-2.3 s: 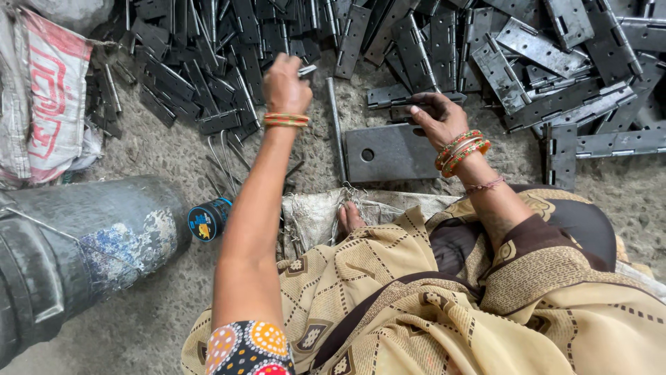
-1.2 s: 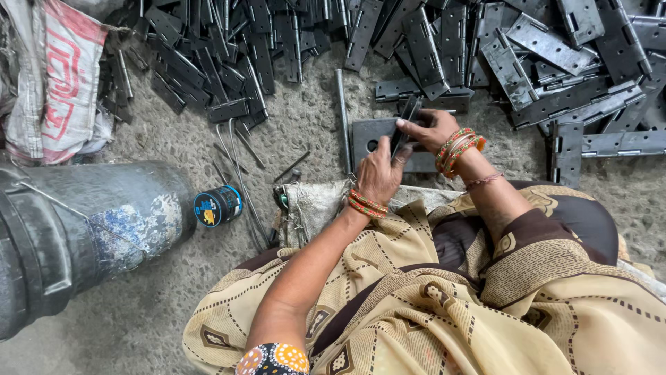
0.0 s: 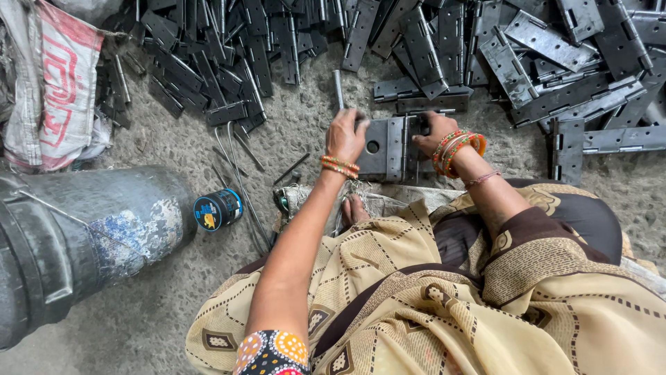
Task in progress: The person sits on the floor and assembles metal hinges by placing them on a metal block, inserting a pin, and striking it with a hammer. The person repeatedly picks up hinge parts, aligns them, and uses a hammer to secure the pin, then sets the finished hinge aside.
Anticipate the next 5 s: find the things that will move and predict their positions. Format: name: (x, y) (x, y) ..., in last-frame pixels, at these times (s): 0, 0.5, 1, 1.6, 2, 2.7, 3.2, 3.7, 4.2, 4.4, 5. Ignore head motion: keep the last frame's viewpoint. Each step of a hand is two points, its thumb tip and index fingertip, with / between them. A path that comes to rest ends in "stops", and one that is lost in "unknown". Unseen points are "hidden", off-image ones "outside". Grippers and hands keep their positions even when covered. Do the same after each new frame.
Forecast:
dark steel hinge: hidden (336, 23) (354, 35) (208, 48) (358, 126) (395, 120) (391, 137) (405, 142) stops
dark steel hinge: (289, 51) (289, 51) (289, 51) (289, 51) (289, 51) (289, 51) (289, 51) (289, 51) (287, 49) (287, 52) (268, 40)
left hand: (366, 121)/(360, 118) (361, 65)/(346, 38) (342, 63)/(343, 56) (269, 87)/(233, 79) (357, 150)/(348, 142) (380, 133)/(383, 134) (375, 145)/(370, 146) (395, 157)/(386, 144) (301, 72)/(277, 63) (303, 79)/(280, 71) (283, 75)/(283, 63)
right hand: (414, 139)/(423, 116) (419, 121)/(425, 98) (417, 116)/(421, 96) (422, 109)/(423, 91) (418, 112)/(418, 95) (396, 127)/(393, 110) (408, 120)/(416, 97) (415, 124)/(425, 97) (423, 117)/(426, 95) (423, 118)/(425, 96) (421, 107)/(422, 86)

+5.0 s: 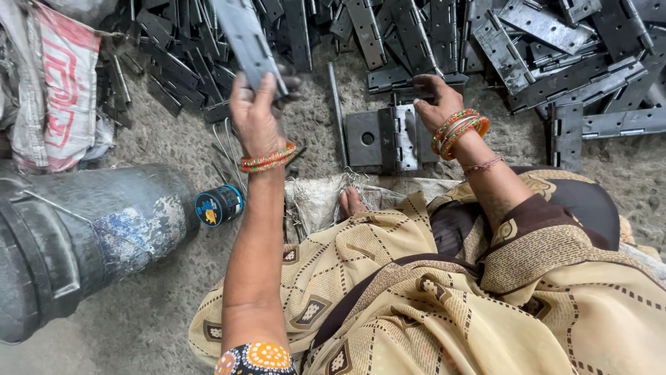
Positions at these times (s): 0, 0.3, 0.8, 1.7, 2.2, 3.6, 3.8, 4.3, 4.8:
dark steel hinge: (248, 42) (252, 107) (375, 114) (383, 115) (264, 70) (360, 122) (393, 127) (399, 131) (399, 131)
left hand: (269, 75)/(269, 63) (290, 106)/(270, 99) (374, 144)/(364, 134) (369, 125)/(373, 131) (305, 110)/(304, 98) (357, 133)/(349, 127) (404, 150)/(388, 141) (328, 93)/(318, 90) (314, 69)/(283, 48)
right hand: (417, 100)/(417, 79) (414, 101)/(414, 79) (394, 113)/(402, 99) (391, 108)/(389, 104) (413, 77)/(411, 70) (419, 98)/(430, 79) (418, 90)/(431, 77) (412, 101)/(428, 81) (413, 101)/(428, 82)

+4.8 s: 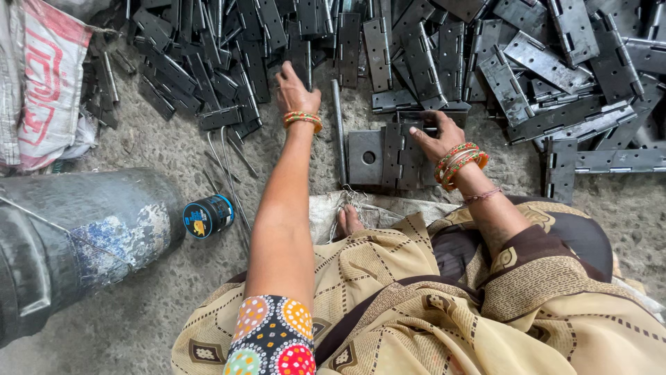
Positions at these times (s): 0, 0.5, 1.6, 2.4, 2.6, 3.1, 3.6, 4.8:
dark steel hinge: (300, 59) (312, 112) (378, 124) (418, 178) (417, 179) (416, 183) (426, 187) (424, 179)
left hand: (316, 91)/(286, 67) (312, 113)/(312, 119) (372, 164)/(361, 153) (402, 227)/(398, 207) (397, 222)/(397, 203) (394, 221)/(396, 210) (400, 238)/(392, 229) (390, 212)/(391, 203)
right hand: (412, 132)/(426, 114) (414, 121)/(425, 103) (414, 140)/(418, 123) (413, 196)/(427, 160) (410, 198)/(420, 167) (408, 203)/(416, 177) (418, 200)/(417, 171) (421, 190)/(420, 174)

